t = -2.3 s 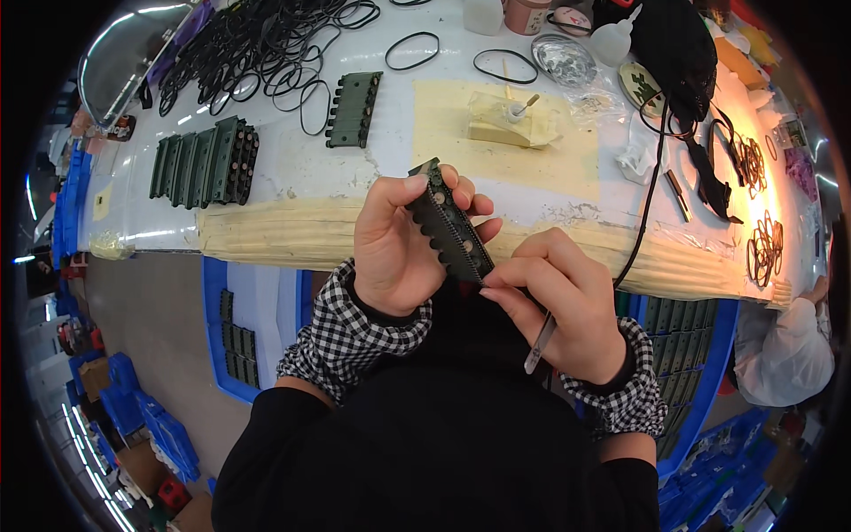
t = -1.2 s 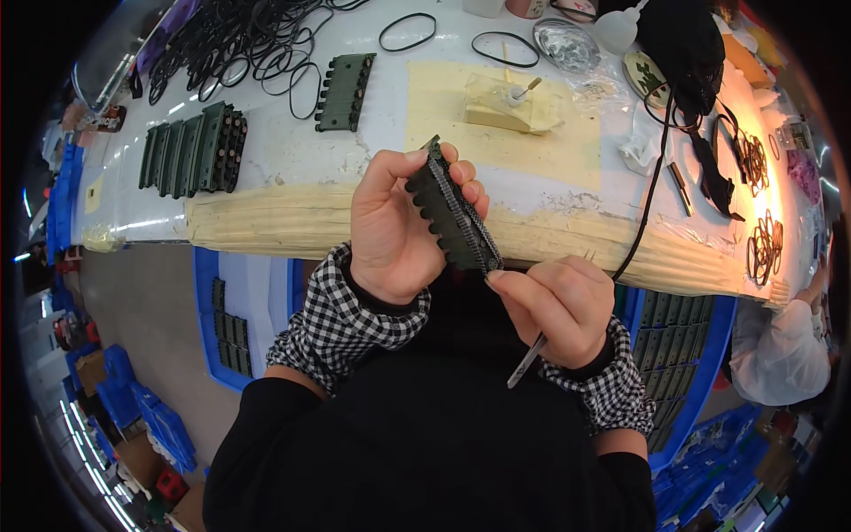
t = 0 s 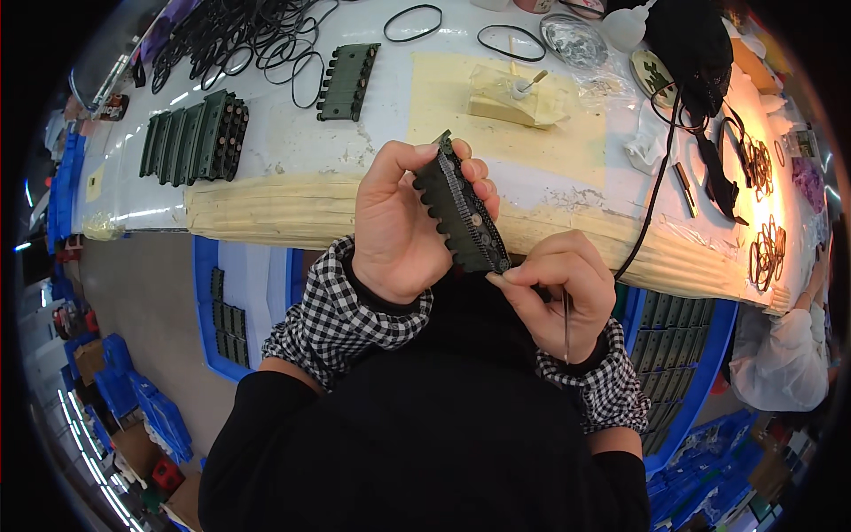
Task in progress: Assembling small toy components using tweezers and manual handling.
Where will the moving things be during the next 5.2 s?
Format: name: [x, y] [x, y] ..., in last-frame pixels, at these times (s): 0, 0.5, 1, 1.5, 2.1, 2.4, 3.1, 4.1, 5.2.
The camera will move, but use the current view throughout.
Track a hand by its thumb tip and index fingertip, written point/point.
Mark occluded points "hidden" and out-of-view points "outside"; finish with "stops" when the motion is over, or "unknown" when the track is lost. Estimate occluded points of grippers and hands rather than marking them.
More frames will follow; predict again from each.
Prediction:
green toy tank chassis: [460, 206] [445, 190] [445, 189] [451, 201] [446, 187] [447, 190] [453, 196] [449, 206] [455, 210]
metal tweezers: [566, 317] [559, 302] [540, 323] [559, 283] [551, 311] [551, 267] [560, 258] [537, 337] [553, 336]
black rubber track loop: [468, 207] [455, 189] [454, 188] [463, 202] [456, 186] [466, 192] [471, 194] [456, 207] [471, 218]
left hand: [421, 144]/[453, 147] [398, 140]/[438, 139] [390, 138]/[431, 135] [418, 165]/[461, 169] [405, 145]/[446, 148] [423, 162]/[467, 169] [439, 171]/[474, 177] [405, 149]/[443, 154] [431, 185]/[466, 188]
right hand: [497, 281]/[511, 271] [493, 259]/[510, 248] [483, 254]/[502, 225] [504, 232]/[516, 223] [488, 244]/[514, 232] [481, 238]/[502, 226] [477, 231]/[497, 214] [486, 274]/[506, 249] [494, 272]/[510, 255]

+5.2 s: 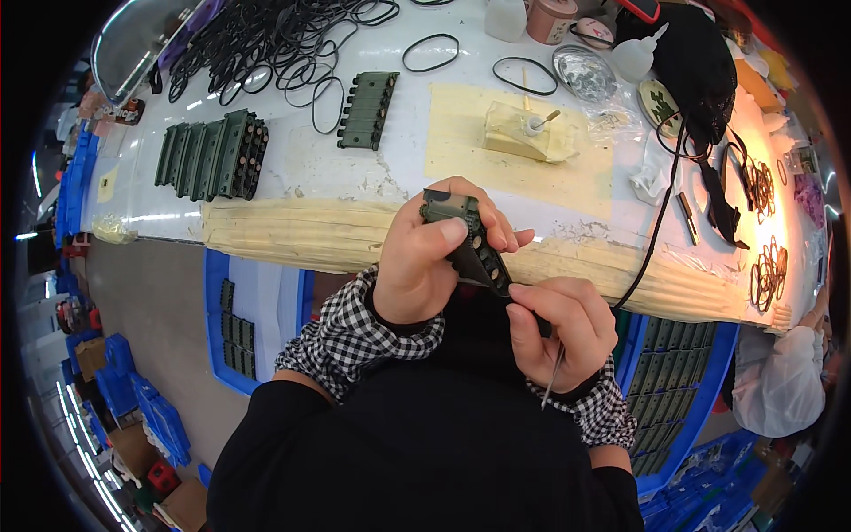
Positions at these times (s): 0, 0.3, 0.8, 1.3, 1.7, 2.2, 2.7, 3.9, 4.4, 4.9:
green toy tank chassis: [469, 245] [459, 243] [462, 250] [462, 239] [463, 239] [475, 264] [480, 276] stops
metal tweezers: [557, 362] [565, 313] [547, 306] [547, 319] [541, 326] [561, 340] [571, 294] [589, 297] [597, 298] [588, 300]
black rubber track loop: [484, 253] [492, 248] [493, 252] [489, 247] [483, 248] [485, 268] [484, 279] stops
left hand: [449, 222]/[480, 224] [486, 259]/[498, 233] [487, 261]/[495, 238] [470, 252]/[493, 237] [460, 242]/[493, 236] [454, 231]/[487, 238] [457, 224]/[491, 233] [462, 227]/[492, 244] [456, 224]/[491, 243] [456, 230]/[494, 237]
right hand: [504, 301]/[519, 287] [497, 275]/[515, 260] [493, 266]/[506, 258] [489, 270]/[507, 264] [487, 271]/[505, 265] [507, 295]/[518, 281] [544, 301]/[556, 249] [549, 279]/[544, 251] [567, 297]/[551, 254] [549, 298]/[542, 251]

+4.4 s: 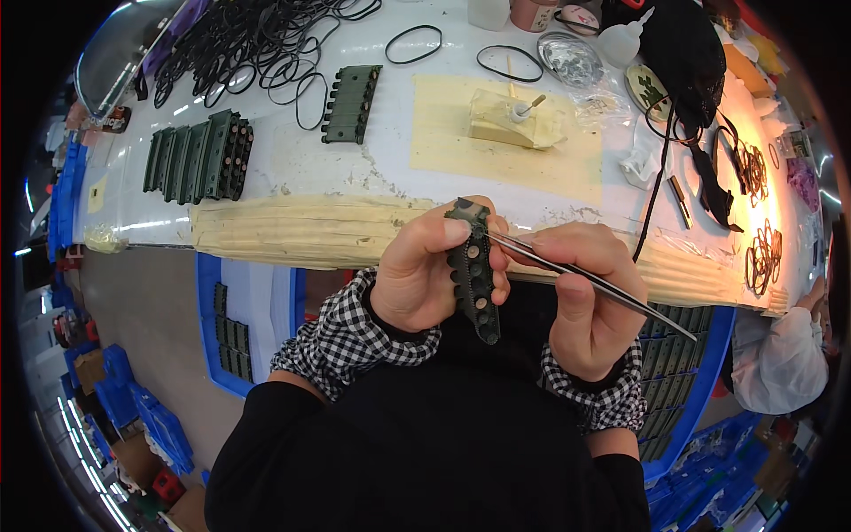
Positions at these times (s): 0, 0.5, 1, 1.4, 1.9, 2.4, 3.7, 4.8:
green toy tank chassis: [472, 270] [469, 267] [472, 266] [472, 280] [472, 292] [471, 293] [472, 221] [474, 242]
metal tweezers: [592, 283] [582, 285] [584, 285] [599, 271] [607, 271] [603, 281] [606, 146] [596, 190]
black rubber track loop: [477, 271] [477, 270] [480, 269] [474, 281] [475, 295] [475, 295] [476, 222] [478, 244]
thin glue applicator stick: [535, 104] [535, 104] [535, 104] [535, 104] [535, 104] [535, 104] [535, 104] [516, 165]
left hand: [444, 213]/[480, 232] [443, 220]/[483, 225] [445, 219]/[488, 225] [456, 217]/[500, 234] [468, 237]/[510, 252] [471, 238]/[512, 262] [459, 165]/[483, 188] [457, 178]/[501, 202]
right hand: [560, 283]/[542, 240] [542, 285]/[533, 237] [541, 271]/[530, 237] [563, 284]/[546, 239] [550, 282]/[545, 251] [544, 298]/[540, 263] [571, 112]/[575, 105] [563, 149]/[547, 157]

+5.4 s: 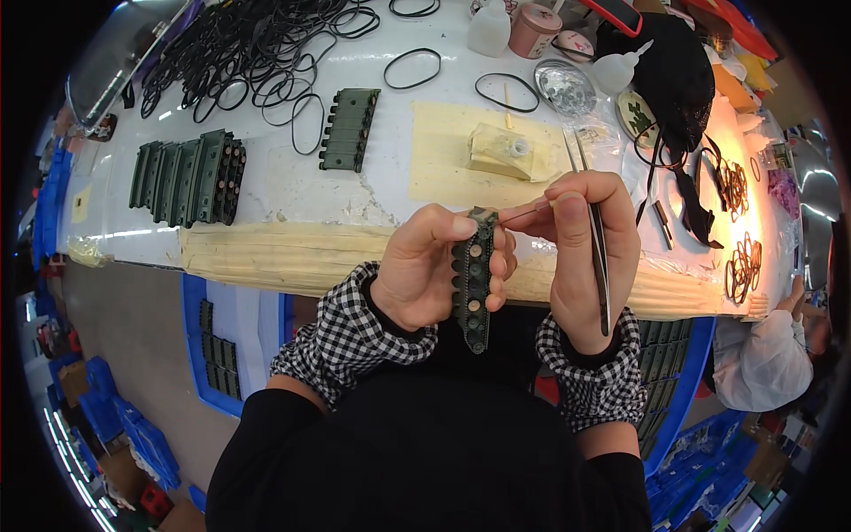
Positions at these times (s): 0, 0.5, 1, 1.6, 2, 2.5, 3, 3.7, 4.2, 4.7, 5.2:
green toy tank chassis: [473, 278] [471, 275] [459, 263] [465, 271] [458, 247] [460, 235] [461, 236] [429, 234] [422, 254] [426, 255] [509, 277]
metal tweezers: [596, 233] [610, 223] [606, 206] [586, 220] [577, 179] [592, 225] [586, 232] [620, 226] [657, 238] [686, 249] [709, 259]
black rubber track loop: [476, 279] [474, 276] [462, 264] [468, 273] [477, 260] [489, 235] [490, 235] [460, 233] [452, 254] [454, 255] [521, 284]
thin glue applicator stick: [524, 213] [541, 197] [545, 164] [518, 206] [536, 146] [523, 222] [518, 226] [525, 133] stops
left hand: [455, 217]/[494, 239] [454, 213]/[505, 231] [441, 205]/[506, 213] [449, 207]/[517, 220] [469, 227]/[498, 200] [480, 251]/[481, 180] [482, 251]/[481, 179] [453, 249]/[451, 177] [449, 263]/[453, 197] [451, 265]/[460, 199] [512, 270]/[545, 245]
right hand: [570, 194]/[551, 195] [588, 174]/[571, 174] [564, 156]/[572, 158] [547, 182]/[538, 182] [549, 141]/[558, 138] [551, 201]/[548, 199] [537, 210]/[546, 209] [601, 164]/[599, 128] [748, 189]/[751, 191] [747, 188]/[753, 188] [675, 221]/[669, 204]

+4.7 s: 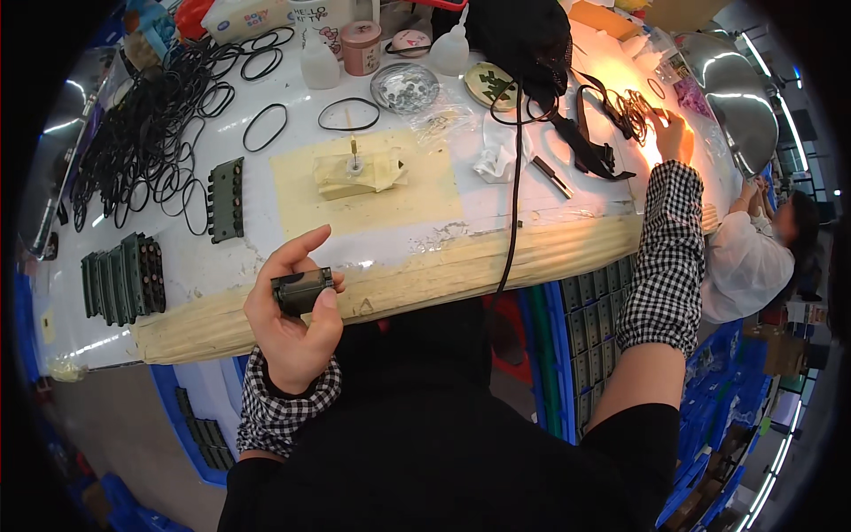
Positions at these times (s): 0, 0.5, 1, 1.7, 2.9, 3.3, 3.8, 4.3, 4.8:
green toy tank chassis: [302, 291] [367, 288] [363, 308] [332, 311] [342, 319] [321, 321] [316, 325] [314, 340] [310, 343]
metal tweezers: [563, 191] [600, 190] hidden hidden [514, 213] [503, 211] [501, 224] [507, 241] [538, 275]
black rubber track loop: [327, 283] [381, 290] [369, 308] [338, 315] [347, 321] [321, 324] [314, 328] [308, 343] [304, 346]
black rubber track loop: hidden [514, 191] [632, 110] hidden hidden hidden hidden hidden hidden
black rubber track loop: hidden hidden hidden hidden [427, 236] [417, 235] [409, 248] [408, 270] [414, 280]
left hand: [326, 293]/[318, 232] [358, 282]/[402, 245] [347, 298]/[396, 258] [315, 300]/[361, 259] [317, 304]/[396, 256] [284, 298]/[374, 240] [263, 292]/[366, 235] [266, 335]/[372, 280] [268, 344]/[364, 300]
right hand: [650, 109]/[657, 106] [544, 168]/[534, 154] [638, 118]/[638, 111] [663, 117]/[676, 128] [438, 206]/[436, 197] [434, 209]/[429, 203] [438, 224]/[416, 216] [437, 248]/[416, 225] [455, 251]/[445, 213]

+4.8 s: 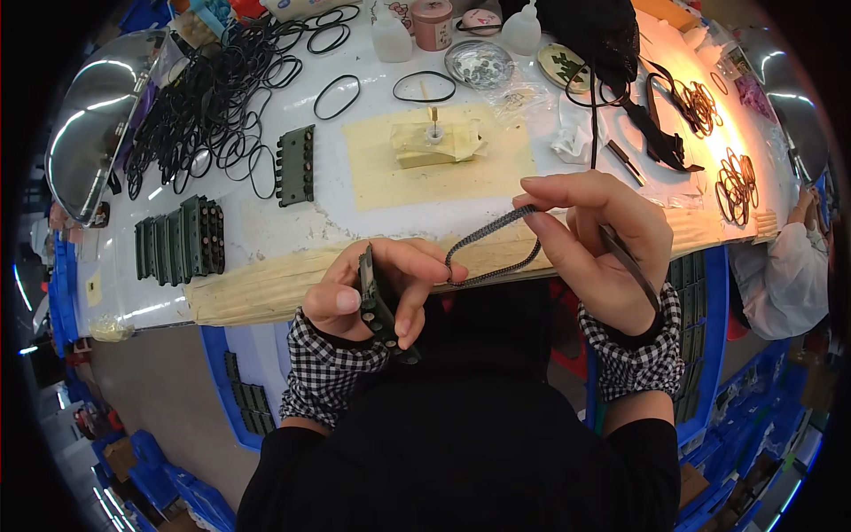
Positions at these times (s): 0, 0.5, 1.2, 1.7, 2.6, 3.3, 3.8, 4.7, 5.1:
green toy tank chassis: [380, 306] [395, 292] [393, 289] [406, 304] [398, 279] [429, 248] [433, 241] [432, 232] [430, 232]
metal tweezers: [618, 253] [574, 273] [553, 251] [553, 226] [599, 213] [567, 207] [512, 225] [507, 198] [503, 208]
black rubber track loop: [374, 309] [394, 295] [393, 292] [414, 307] [398, 281] [452, 237] hidden hidden hidden
black rubber track loop: [495, 247] [473, 225] [463, 214] [472, 256] [521, 196] [499, 187] [422, 194] [426, 185] [433, 192]
left hand: [335, 304]/[439, 267] [358, 264]/[451, 213] [353, 264]/[445, 201] [390, 299]/[468, 268] [365, 229]/[401, 232] [401, 227]/[430, 189] [461, 264]/[417, 190] [466, 255]/[402, 185] [461, 252]/[399, 182]
right hand: [536, 223]/[530, 182] [495, 249]/[500, 222] [490, 245]/[481, 231] [494, 217]/[506, 244] [564, 176]/[547, 196] [538, 173]/[512, 181] [439, 215]/[442, 214] [440, 192]/[445, 199] [434, 206]/[448, 211]

